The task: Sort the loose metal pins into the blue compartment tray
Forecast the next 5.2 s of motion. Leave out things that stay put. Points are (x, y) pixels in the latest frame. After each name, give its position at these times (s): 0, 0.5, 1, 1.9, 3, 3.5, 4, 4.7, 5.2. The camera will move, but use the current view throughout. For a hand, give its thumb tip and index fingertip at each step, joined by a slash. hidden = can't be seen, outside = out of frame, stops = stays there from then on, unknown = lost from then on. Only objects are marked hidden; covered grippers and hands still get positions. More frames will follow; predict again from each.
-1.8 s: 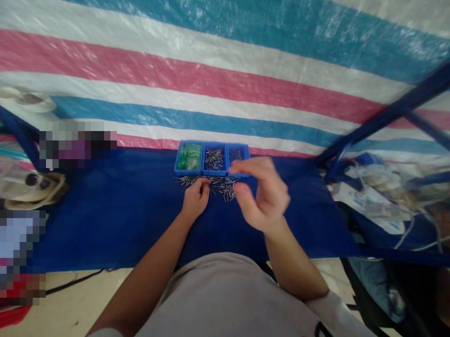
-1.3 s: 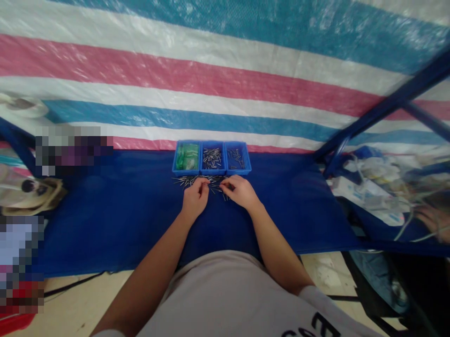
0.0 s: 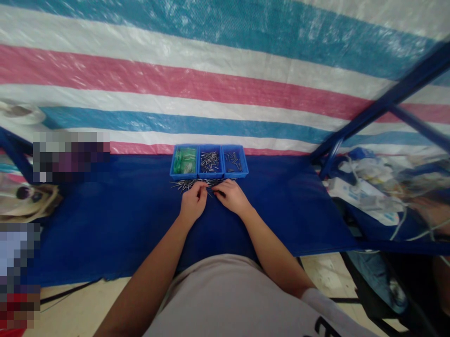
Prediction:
right hand: (216, 193)/(212, 190) (214, 193)/(210, 192) (213, 191)/(208, 190) (215, 186)/(212, 183) (214, 185)/(212, 182) (214, 185)/(212, 184) (214, 185)/(212, 184) (217, 182)/(215, 186) (214, 185)/(210, 183)

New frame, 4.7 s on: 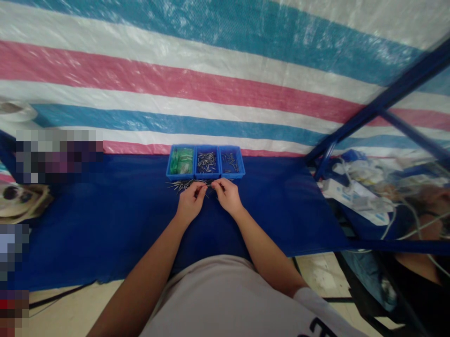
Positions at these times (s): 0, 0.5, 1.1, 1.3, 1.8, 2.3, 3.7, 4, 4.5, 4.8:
right hand: (213, 183)/(212, 187) (211, 185)/(207, 184) (213, 184)/(210, 187) (211, 185)/(209, 186) (210, 186)/(209, 185) (213, 183)/(211, 188) (210, 187)/(210, 193) (212, 184)/(211, 193) (211, 185)/(208, 186) (207, 190)/(205, 189)

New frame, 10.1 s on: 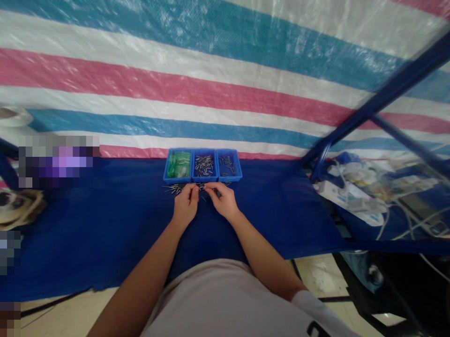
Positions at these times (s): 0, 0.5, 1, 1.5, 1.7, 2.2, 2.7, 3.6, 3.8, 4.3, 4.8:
left hand: (197, 188)/(199, 190) (199, 190)/(200, 190) (199, 190)/(200, 194) (197, 189)/(199, 196) (197, 189)/(200, 193) (203, 192)/(203, 191) (206, 194)/(206, 192) (203, 192)/(204, 192) (205, 193)/(205, 191) (201, 191)/(202, 197) (201, 191)/(201, 198)
right hand: (207, 189)/(204, 186) (210, 187)/(207, 189) (208, 188)/(207, 191) (207, 189)/(205, 186) (207, 189)/(206, 189) (210, 188)/(208, 191) (210, 186)/(211, 194) (208, 189)/(207, 193) (208, 189)/(207, 193) (206, 190)/(204, 190) (206, 191)/(203, 192)

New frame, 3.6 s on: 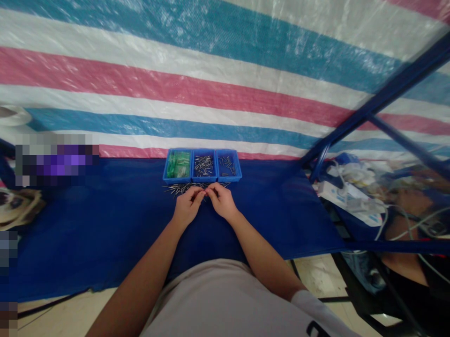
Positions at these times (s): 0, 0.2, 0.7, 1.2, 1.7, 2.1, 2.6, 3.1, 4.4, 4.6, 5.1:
left hand: (203, 192)/(204, 192) (205, 193)/(204, 191) (201, 191)/(201, 197) (200, 191)/(200, 198) (202, 192)/(203, 191) (199, 191)/(198, 200) (199, 190)/(200, 196) (202, 191)/(203, 191) (203, 192)/(202, 190) (201, 191)/(202, 190) (200, 191)/(201, 198)

